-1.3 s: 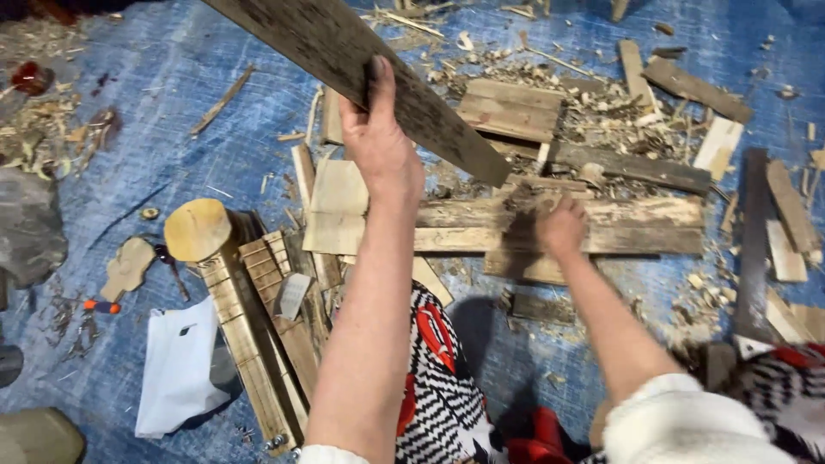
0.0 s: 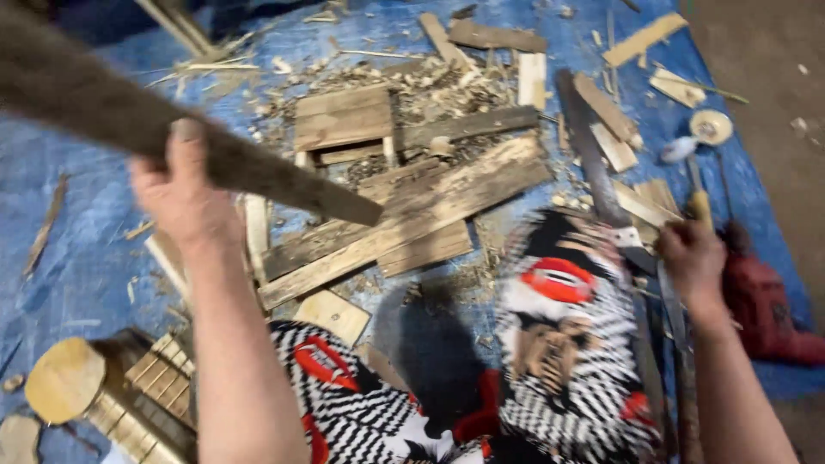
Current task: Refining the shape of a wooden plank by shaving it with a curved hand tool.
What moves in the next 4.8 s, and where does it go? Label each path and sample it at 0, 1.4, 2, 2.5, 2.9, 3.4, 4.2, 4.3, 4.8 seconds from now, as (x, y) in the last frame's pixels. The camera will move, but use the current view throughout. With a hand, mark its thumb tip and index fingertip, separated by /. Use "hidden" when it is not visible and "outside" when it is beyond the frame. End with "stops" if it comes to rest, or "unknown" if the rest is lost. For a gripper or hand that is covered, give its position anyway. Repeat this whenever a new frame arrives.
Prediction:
long weathered wooden plank: (193, 148) (94, 163) (97, 169) (129, 194) (120, 198) (102, 196) (96, 204) (89, 208) (78, 188)
curved billhook with ridged wooden handle: (683, 367) hidden (441, 257) (412, 263) (406, 278) (407, 260) (422, 251) (418, 257) (425, 253)
left hand: (189, 131)/(166, 121) (105, 146)/(97, 142) (96, 161)/(67, 157) (91, 171)/(88, 182) (80, 173)/(74, 187) (59, 167)/(48, 182) (26, 191)/(21, 188) (38, 194)/outside (22, 189)/(9, 170)
right hand: (663, 234)/(669, 229) (671, 291)/(662, 273) (429, 275)/(431, 271) (399, 290)/(401, 284) (394, 309)/(396, 298) (402, 290)/(399, 279) (411, 272)/(413, 263) (408, 280)/(407, 266) (415, 271)/(416, 263)

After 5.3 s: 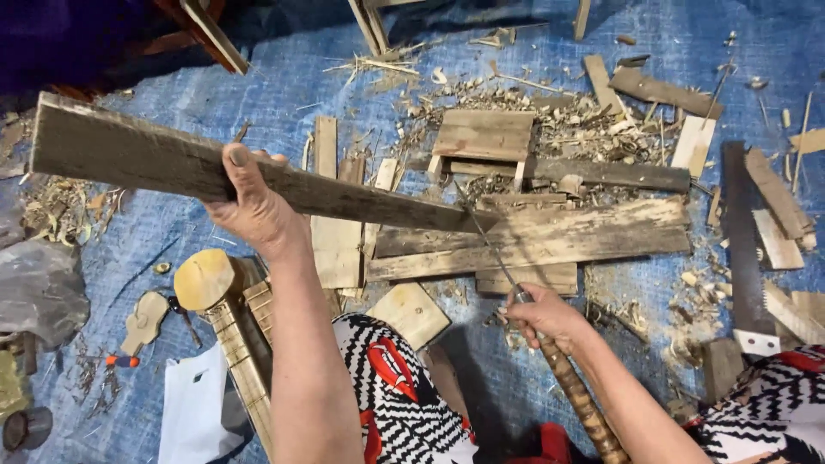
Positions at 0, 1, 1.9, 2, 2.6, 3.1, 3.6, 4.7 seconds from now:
long weathered wooden plank: (264, 183) (270, 169) (289, 184) (288, 182) (277, 180) (268, 171) (265, 168) (262, 157)
curved billhook with ridged wooden handle: (522, 299) (543, 298) (487, 304) (482, 322) (499, 301) (496, 311) (516, 298) (529, 291)
left hand: (224, 148)/(233, 147) (236, 135)/(225, 140) (260, 151)/(271, 156) (265, 146)/(275, 154) (237, 159)/(228, 148) (226, 157)/(224, 137) (244, 127)/(239, 135) (212, 132)/(233, 132)
right hand: (507, 312)/(509, 305) (521, 306)/(530, 291) (468, 323)/(469, 313) (466, 348)/(463, 332) (481, 316)/(484, 306) (476, 321)/(482, 298) (495, 311)/(499, 302) (509, 304)/(510, 297)

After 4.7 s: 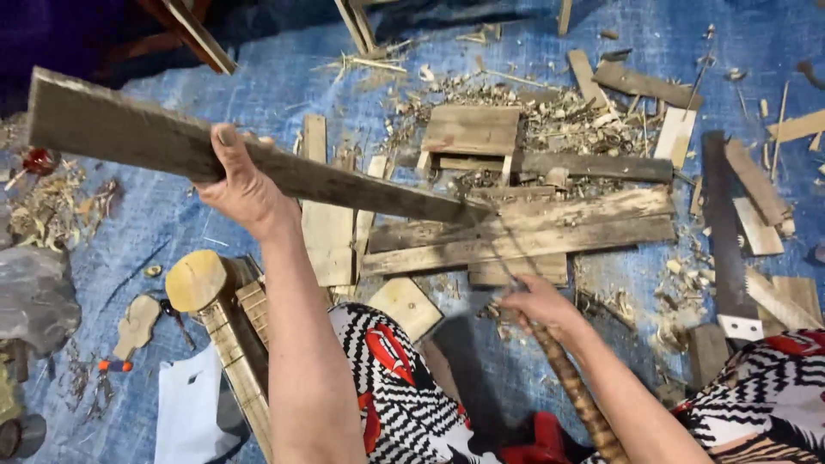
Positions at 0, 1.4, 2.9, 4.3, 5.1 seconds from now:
long weathered wooden plank: (258, 165) (263, 159) (287, 177) (273, 178) (309, 206)
curved billhook with ridged wooden handle: (522, 294) (494, 291) (490, 305) (521, 303) (566, 302)
left hand: (209, 141)/(228, 141) (228, 161)/(227, 138) (253, 167)/(265, 158) (232, 146)/(233, 150) (185, 193)/(221, 196)
right hand: (503, 307)/(504, 301) (479, 309)/(489, 288) (473, 328)/(473, 317) (507, 314)/(509, 309) (546, 293)/(568, 267)

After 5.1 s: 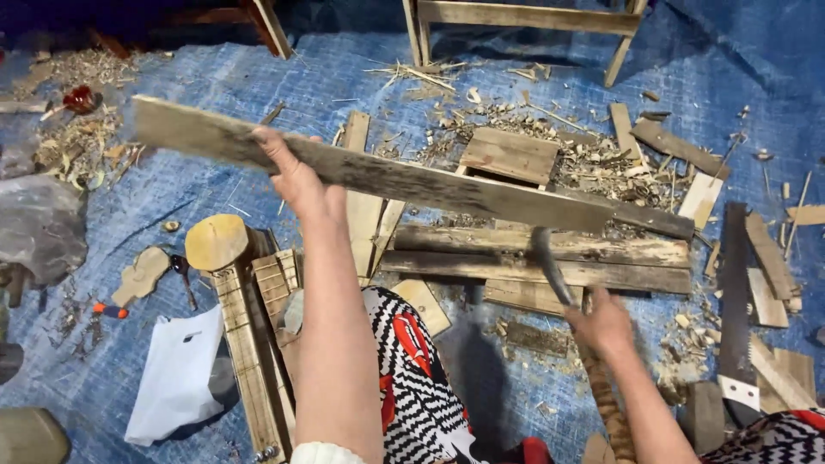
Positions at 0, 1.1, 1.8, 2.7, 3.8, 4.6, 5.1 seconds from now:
long weathered wooden plank: (367, 174) (524, 146) (383, 110) (359, 150) (379, 130) (351, 131) (382, 105)
curved billhook with ridged wooden handle: (577, 322) (570, 321) (590, 316) (534, 308) (531, 325) (531, 316) (529, 313)
left hand: (264, 132)/(287, 146) (534, 196)/(517, 141) (395, 117)/(380, 89) (334, 120)/(323, 125) (369, 102)/(349, 115) (340, 102)/(326, 102) (376, 77)/(353, 81)
right hand: (560, 310)/(584, 290) (491, 211)/(517, 156) (573, 315)/(574, 311) (512, 318)/(515, 312) (514, 335)/(513, 323) (515, 325)/(517, 321) (511, 327)/(509, 314)

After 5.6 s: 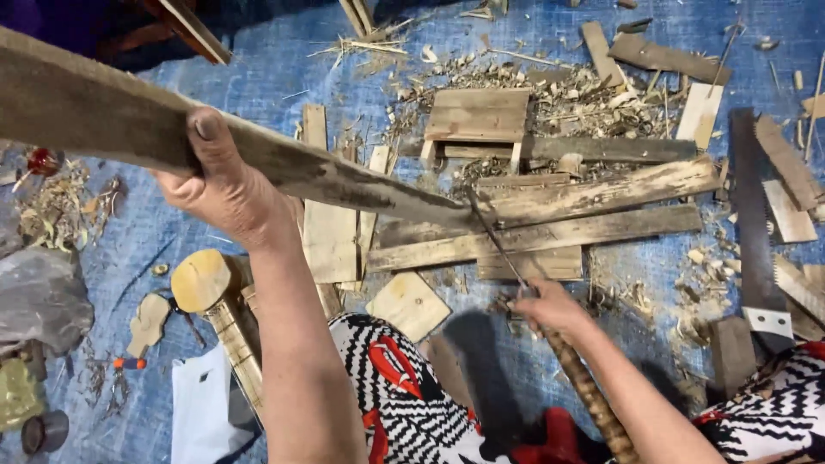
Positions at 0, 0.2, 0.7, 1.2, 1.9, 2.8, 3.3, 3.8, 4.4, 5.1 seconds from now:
long weathered wooden plank: (232, 148) (227, 150) (241, 163) (233, 163) (230, 149) (259, 134) (252, 139) (253, 135) (242, 144) (255, 162)
curved billhook with ridged wooden handle: (528, 294) (527, 290) (514, 303) (518, 293) (524, 283) (531, 284) (524, 288) (536, 285) (531, 284) (524, 302)
left hand: (196, 124)/(184, 131) (196, 128)/(193, 136) (200, 138)/(197, 149) (202, 148)/(201, 159) (208, 138)/(211, 139) (233, 114)/(220, 110) (222, 115)/(220, 122) (223, 112)/(220, 124) (205, 119)/(203, 129) (219, 132)/(212, 135)
right hand: (515, 305)/(520, 277) (515, 308)/(522, 272) (499, 315)/(495, 305) (498, 308)/(501, 302) (513, 302)/(514, 284) (517, 300)/(513, 285) (510, 301)/(511, 294) (521, 302)/(523, 281) (517, 304)/(515, 284) (504, 315)/(505, 301)

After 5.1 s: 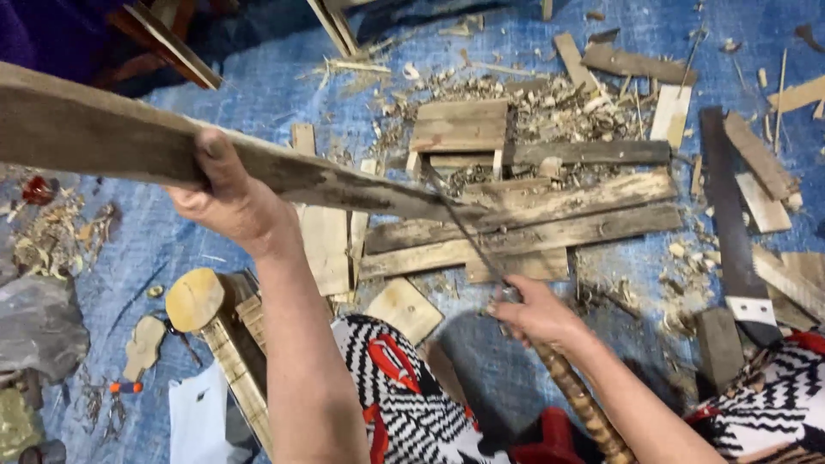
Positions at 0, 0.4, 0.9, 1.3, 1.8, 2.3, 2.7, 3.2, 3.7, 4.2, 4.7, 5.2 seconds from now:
long weathered wooden plank: (239, 162) (228, 151) (213, 150) (232, 157) (218, 155) (220, 149) (222, 151) (207, 141) (211, 154) (211, 144) (209, 154) (229, 162)
curved billhook with ridged wooden handle: (509, 295) (501, 289) (512, 274) (476, 297) (490, 278) (490, 276) (491, 282) (496, 270) (502, 275) (504, 278) (521, 277) (509, 282)
left hand: (203, 133)/(197, 139) (185, 136)/(189, 153) (169, 138)/(182, 153) (197, 132)/(191, 141) (178, 127)/(178, 139) (189, 134)/(181, 138) (186, 125)/(171, 125) (173, 131)/(166, 124) (168, 130)/(174, 142) (170, 124)/(180, 137) (168, 133)/(172, 143) (182, 128)/(175, 132)
right hand: (490, 308)/(491, 296) (487, 310)/(489, 300) (496, 293)/(503, 272) (462, 318)/(463, 301) (468, 306)/(471, 293) (468, 296)/(473, 287) (470, 301)/(476, 294) (478, 296)/(483, 290) (482, 294)/(484, 273) (488, 297)/(490, 288) (507, 292)/(505, 278) (494, 293)/(499, 290)

